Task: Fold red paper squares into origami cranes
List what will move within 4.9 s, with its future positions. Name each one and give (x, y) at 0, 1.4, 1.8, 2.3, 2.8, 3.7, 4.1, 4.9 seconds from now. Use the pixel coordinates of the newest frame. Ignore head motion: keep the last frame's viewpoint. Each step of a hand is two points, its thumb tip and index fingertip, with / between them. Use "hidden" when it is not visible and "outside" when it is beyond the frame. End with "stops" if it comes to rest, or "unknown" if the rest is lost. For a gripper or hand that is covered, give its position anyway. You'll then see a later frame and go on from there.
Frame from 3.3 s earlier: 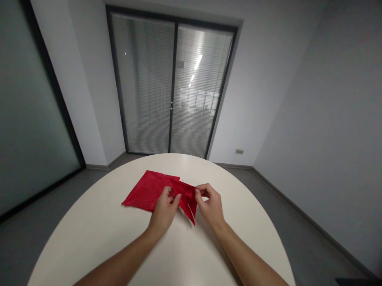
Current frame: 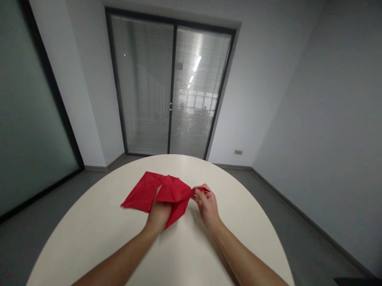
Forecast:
creased red paper square: (176, 195) (177, 198) (177, 195) (180, 195) (185, 198) (178, 201) (172, 197) (151, 189)
right hand: (195, 189)/(196, 193) (185, 197)/(197, 178) (190, 190)/(194, 184) (196, 189)/(194, 189) (187, 200)/(195, 191) (196, 187)/(194, 193) (191, 183)/(189, 191) (147, 183)/(145, 177)

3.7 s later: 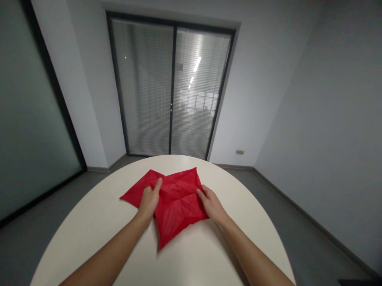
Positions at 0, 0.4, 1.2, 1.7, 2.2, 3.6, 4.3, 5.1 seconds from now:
creased red paper square: (178, 202) (172, 197) (152, 190) (154, 189) (149, 184) (129, 183) (128, 182) (163, 183)
stack of red paper squares: (149, 190) (149, 190) (149, 190) (153, 190) (148, 185) (129, 184) stops
left hand: (163, 178)/(162, 191) (157, 173)/(154, 178) (138, 184)/(140, 178) (145, 182)/(147, 179) (164, 198)/(162, 186) (178, 198)/(176, 187) (147, 185)/(146, 178) (174, 189)/(174, 186)
right hand: (196, 188)/(194, 194) (192, 184)/(190, 192) (148, 184)/(146, 178) (154, 190)/(161, 177) (179, 186)/(178, 181) unknown

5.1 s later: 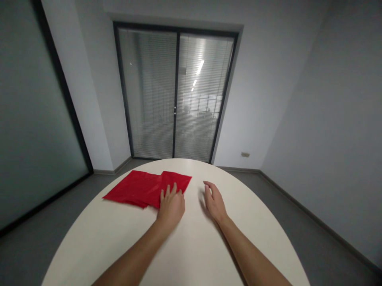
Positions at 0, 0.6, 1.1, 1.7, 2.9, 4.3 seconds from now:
creased red paper square: (169, 189) (189, 212) (201, 224) (191, 208) (189, 210) (183, 198)
left hand: (181, 195)/(180, 191) (186, 207)/(185, 197) (196, 218)/(195, 206) (182, 208)/(181, 198) (182, 211)/(187, 195) (174, 217)/(181, 208)
right hand: (206, 186)/(203, 182) (193, 203)/(191, 198) (190, 200)/(190, 192) (188, 206)/(191, 194) (188, 216)/(190, 197) (196, 209)/(192, 204)

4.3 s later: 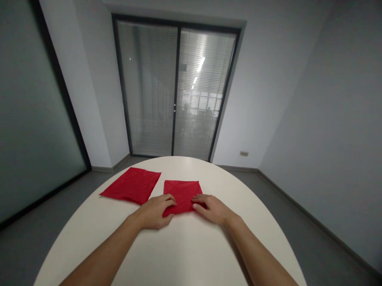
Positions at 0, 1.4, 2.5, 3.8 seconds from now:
creased red paper square: (181, 196) (184, 194) (186, 204) (183, 204)
left hand: (172, 215)/(178, 206) (165, 192)/(159, 178) (179, 210)/(182, 197) (172, 205)/(170, 193)
right hand: (194, 207)/(190, 202) (201, 193)/(200, 195) (181, 209)/(181, 196) (186, 219)/(187, 198)

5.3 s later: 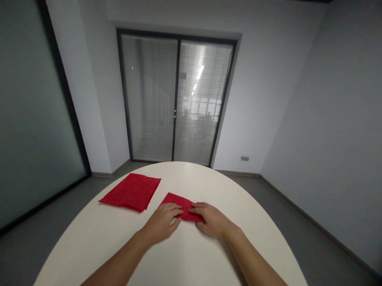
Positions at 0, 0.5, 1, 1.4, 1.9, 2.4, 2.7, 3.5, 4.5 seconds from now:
left hand: (179, 219)/(184, 213) (178, 215)/(182, 218) (178, 215)/(178, 217) (178, 212)/(179, 213) (175, 213)/(183, 196) (177, 214)/(183, 205) (178, 214)/(182, 206) (181, 221)/(184, 211) (181, 223)/(183, 210)
right hand: (200, 223)/(187, 212) (200, 222)/(195, 220) (196, 216)/(196, 217) (193, 208)/(190, 206) (193, 206)/(193, 193) (181, 220)/(179, 203) (182, 221)/(183, 201) (191, 216)/(184, 203) (188, 220)/(183, 209)

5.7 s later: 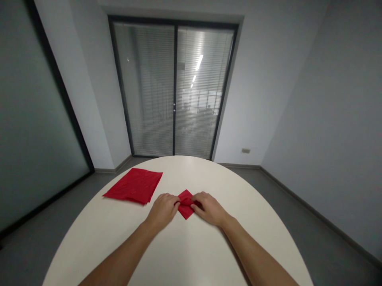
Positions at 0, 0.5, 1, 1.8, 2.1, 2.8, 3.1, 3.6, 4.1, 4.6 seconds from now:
creased red paper square: (186, 204) (189, 204) (192, 195) (193, 195) (193, 195) (190, 195) (188, 201) (186, 198) (189, 201) (188, 207)
left hand: (177, 203)/(181, 204) (176, 196)/(179, 196) (176, 198)/(182, 196) (179, 204)/(181, 204) (179, 205)/(181, 199) (175, 201)/(181, 198) (172, 200)/(178, 199) (176, 199)/(179, 195) (175, 205)/(183, 203) (184, 211)/(184, 205)
right hand: (193, 206)/(191, 205) (195, 201)/(193, 191) (206, 193)/(198, 189) (197, 206)/(195, 207) (197, 203)/(196, 206) (200, 199)/(195, 197) (205, 199)/(199, 200) (201, 198)/(196, 198) (191, 210)/(186, 212) (193, 211)/(186, 206)

